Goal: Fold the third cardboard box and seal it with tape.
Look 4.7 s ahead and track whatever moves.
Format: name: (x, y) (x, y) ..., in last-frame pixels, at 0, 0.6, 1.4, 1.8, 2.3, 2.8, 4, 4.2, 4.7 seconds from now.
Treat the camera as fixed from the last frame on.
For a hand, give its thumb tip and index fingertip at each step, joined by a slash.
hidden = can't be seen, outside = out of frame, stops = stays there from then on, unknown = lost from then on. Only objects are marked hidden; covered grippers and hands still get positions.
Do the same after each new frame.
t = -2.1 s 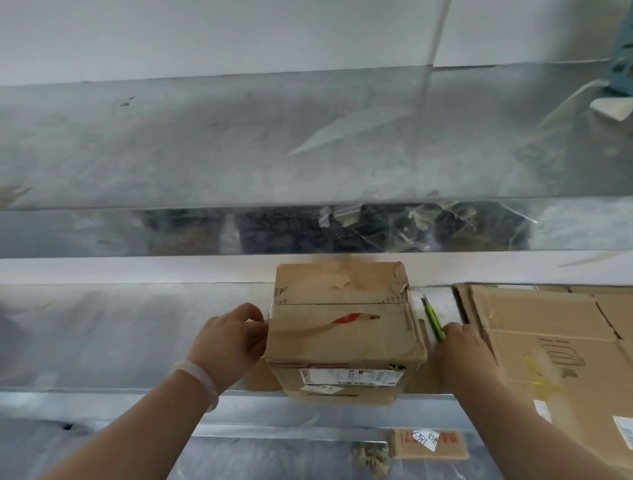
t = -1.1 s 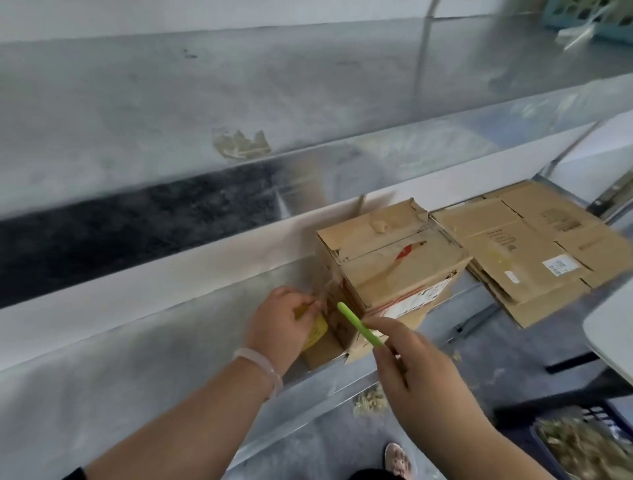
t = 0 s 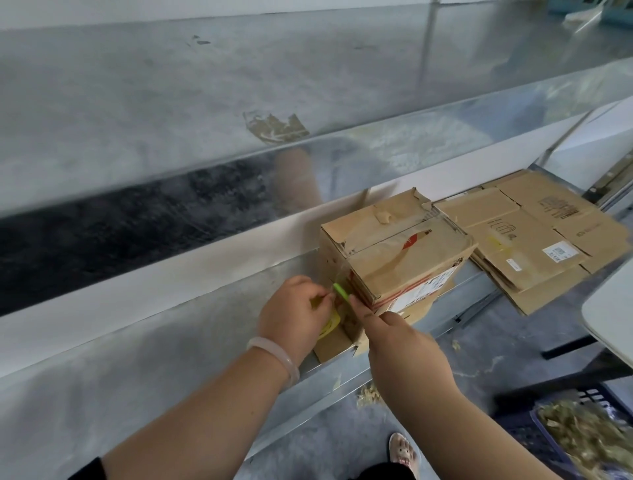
brown cardboard box with red mark: (392, 262) (392, 262) (392, 262) (417, 256) (402, 263) (420, 257) (404, 262) (401, 263) (393, 266)
yellow tape roll: (325, 317) (286, 319) (237, 322) stops
green utility knife: (344, 295) (365, 314) (461, 277) (475, 235) stops
left hand: (331, 289)/(333, 296) (268, 315)/(270, 313) (387, 277)/(342, 261) (394, 247)/(348, 249) (372, 229)/(364, 247) (419, 238)/(392, 211) (377, 258)/(369, 242) (378, 256)/(369, 245) (370, 258)/(363, 245)
right hand: (379, 330)/(355, 279) (403, 358)/(385, 315) (466, 261)/(446, 260) (463, 202)/(430, 227) (412, 213)/(418, 209) (439, 225)/(412, 207) (443, 228)/(427, 243) (438, 227)/(422, 246) (424, 241)/(417, 268)

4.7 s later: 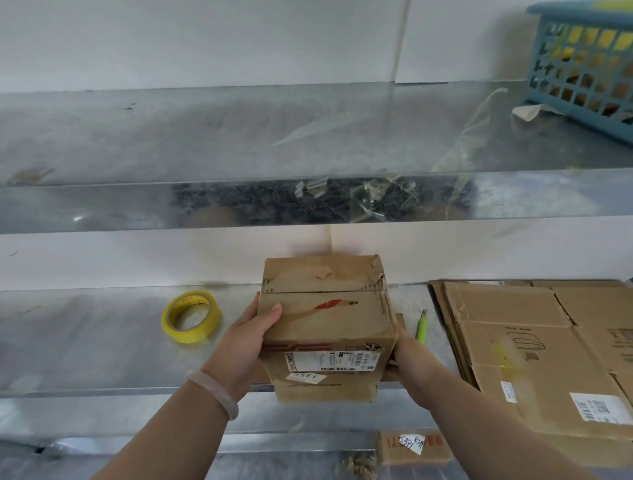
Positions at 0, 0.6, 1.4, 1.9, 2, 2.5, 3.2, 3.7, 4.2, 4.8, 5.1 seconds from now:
brown cardboard box with red mark: (326, 325) (322, 324) (325, 325) (323, 326) (324, 325) (326, 324) (321, 339) (321, 341) (303, 336) (292, 323) (287, 322)
left hand: (282, 305)/(290, 291) (280, 306)/(289, 295) (296, 312)/(305, 277) (307, 318)/(287, 267) (308, 311)/(276, 267) (276, 299)/(257, 276) (274, 284)/(273, 259) (265, 321)/(234, 282) (286, 365)/(263, 304) (210, 329)/(210, 311) (183, 336)/(197, 310)
right hand: (377, 314)/(357, 338) (388, 339)/(378, 342) (341, 306)/(336, 271) (323, 323)/(348, 276) (333, 309)/(364, 266) (402, 294)/(397, 272) (397, 304)/(394, 285) (386, 308)/(384, 296) (333, 366)/(340, 317) (306, 340)/(302, 301) (268, 315)/(274, 281)

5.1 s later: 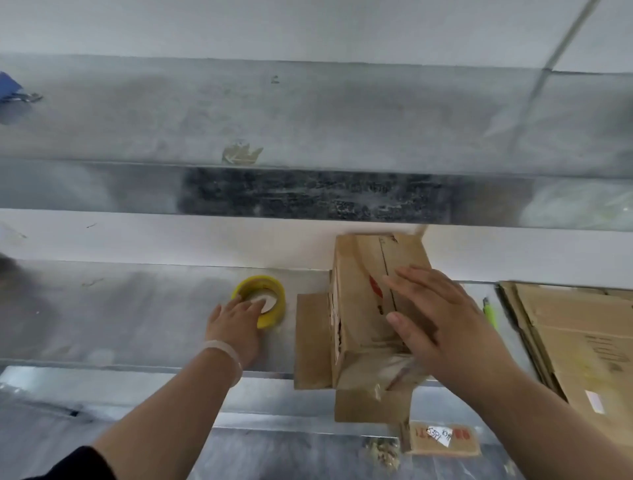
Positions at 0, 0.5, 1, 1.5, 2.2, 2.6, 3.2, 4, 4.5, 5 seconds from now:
yellow tape roll: (258, 302) (283, 270) (334, 308) (358, 346) (302, 373) (301, 364) (323, 345) (319, 337) (331, 338) (332, 336)
left hand: (255, 320)/(265, 295) (293, 293)/(292, 271) (361, 325)/(349, 283) (409, 349)/(357, 343) (328, 355)/(314, 343) (322, 345)/(313, 338) (339, 341)/(320, 323) (338, 334)/(316, 319) (342, 337)/(324, 320) (343, 334)/(325, 321)
right hand: (393, 312)/(386, 276) (333, 295)/(329, 258) (374, 301)/(367, 302) (437, 313)/(435, 320) (506, 317)/(488, 314) (572, 351)/(514, 321) (525, 353)/(495, 340) (513, 350)/(489, 342) (440, 353)/(441, 356) (476, 336)/(461, 313)

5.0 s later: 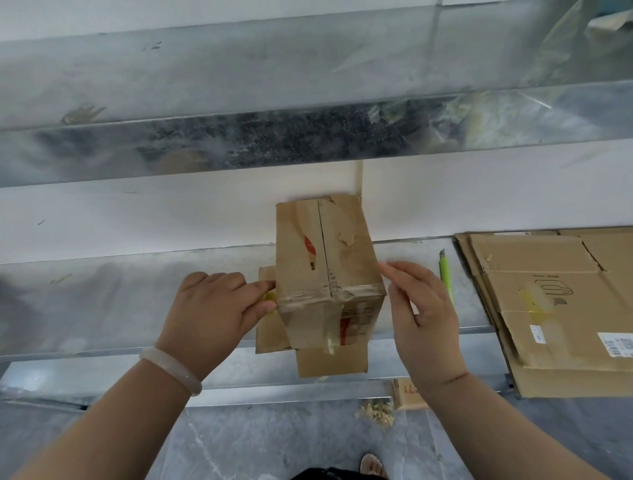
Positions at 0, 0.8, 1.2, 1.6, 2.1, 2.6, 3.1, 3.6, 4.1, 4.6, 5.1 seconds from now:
yellow tape roll: (267, 296) (263, 298) (261, 299) (259, 299) (258, 301) (229, 313) (227, 324) (214, 322) (206, 325) (231, 311) (237, 318)
left hand: (272, 291)/(266, 284) (266, 290)/(263, 284) (261, 292)/(265, 281) (264, 292)/(268, 282) (263, 290)/(270, 283) (238, 308)/(254, 274) (253, 324)/(254, 273) (234, 315)/(236, 296) (232, 317)/(247, 289) (252, 302)/(260, 304) (251, 303)/(258, 310)
right hand: (400, 280)/(384, 260) (349, 291)/(344, 257) (341, 300)/(331, 274) (308, 298)/(300, 279) (274, 297)/(277, 285) (279, 298)/(281, 286) (283, 298)/(278, 289) (285, 300)/(281, 288) (284, 299)/(282, 289) (297, 297)/(290, 273) (433, 292)/(449, 292)

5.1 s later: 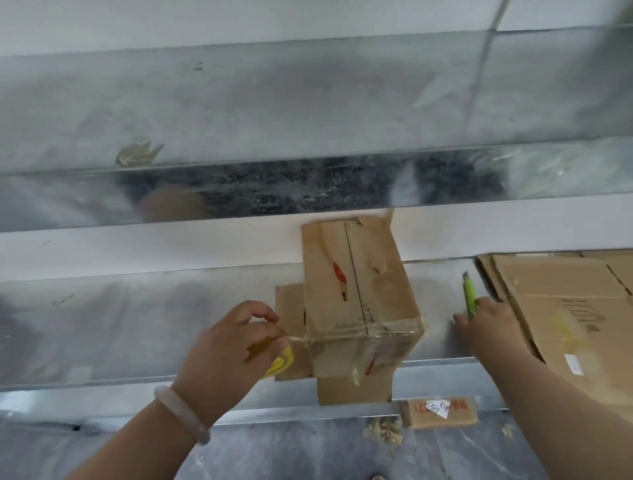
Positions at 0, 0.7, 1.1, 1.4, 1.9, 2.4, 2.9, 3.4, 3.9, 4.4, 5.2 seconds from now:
yellow tape roll: (272, 357) (272, 353) (267, 352) (270, 352) (248, 314) (219, 320) stops
green utility knife: (470, 297) (384, 352) (287, 362) (292, 355) (289, 391) (448, 320) (453, 335) (464, 366) stops
left hand: (285, 339)/(288, 343) (289, 339)/(291, 338) (282, 341)/(281, 342) (288, 339)/(284, 341) (258, 303)/(255, 304) (229, 346)/(245, 336) (324, 332)/(307, 292) (365, 314)/(331, 284) (309, 312)/(306, 287) (359, 334)/(358, 312) (354, 362)/(302, 313)
right hand: (461, 317)/(476, 316) (394, 384)/(382, 370) (303, 436)/(303, 373) (310, 457)/(312, 369) (321, 440)/(314, 378) (462, 349)/(456, 317) (442, 308)/(431, 281) (376, 313)/(377, 309) (407, 309)/(391, 318) (379, 331)/(375, 315) (414, 322)/(406, 293)

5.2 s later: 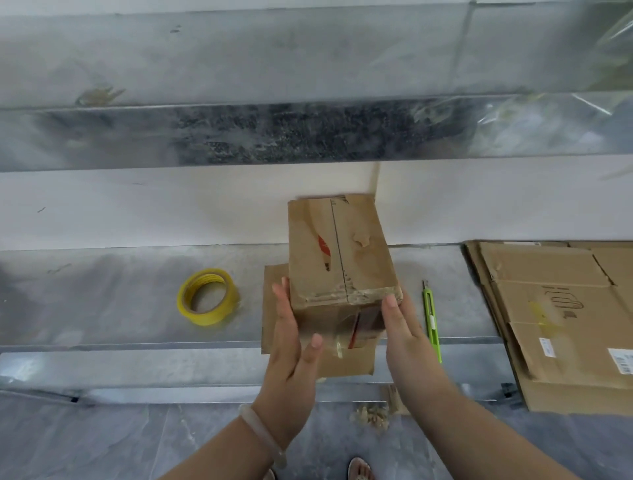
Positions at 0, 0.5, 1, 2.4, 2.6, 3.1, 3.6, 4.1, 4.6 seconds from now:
brown cardboard box with red mark: (339, 277) (342, 285) (335, 284) (322, 299) (304, 317) (290, 304) (298, 297) (282, 298) (282, 298)
yellow tape roll: (208, 297) (208, 297) (208, 297) (208, 297) (208, 297) (208, 297) (208, 297) (207, 298) (198, 273)
left hand: (320, 326)/(277, 282) (318, 257)/(305, 226) (276, 238)/(293, 239) (260, 318)/(232, 229) (262, 355)/(263, 261) (277, 330)/(243, 256) (270, 324)/(259, 260) (196, 325)/(205, 315) (164, 296)/(184, 278)
right hand: (384, 293)/(381, 268) (398, 285)/(385, 269) (383, 290)/(386, 274) (372, 246)/(398, 208) (354, 240)/(362, 201) (317, 307)/(359, 243) (331, 318)/(340, 272) (291, 323)/(292, 273) (221, 273)/(224, 245)

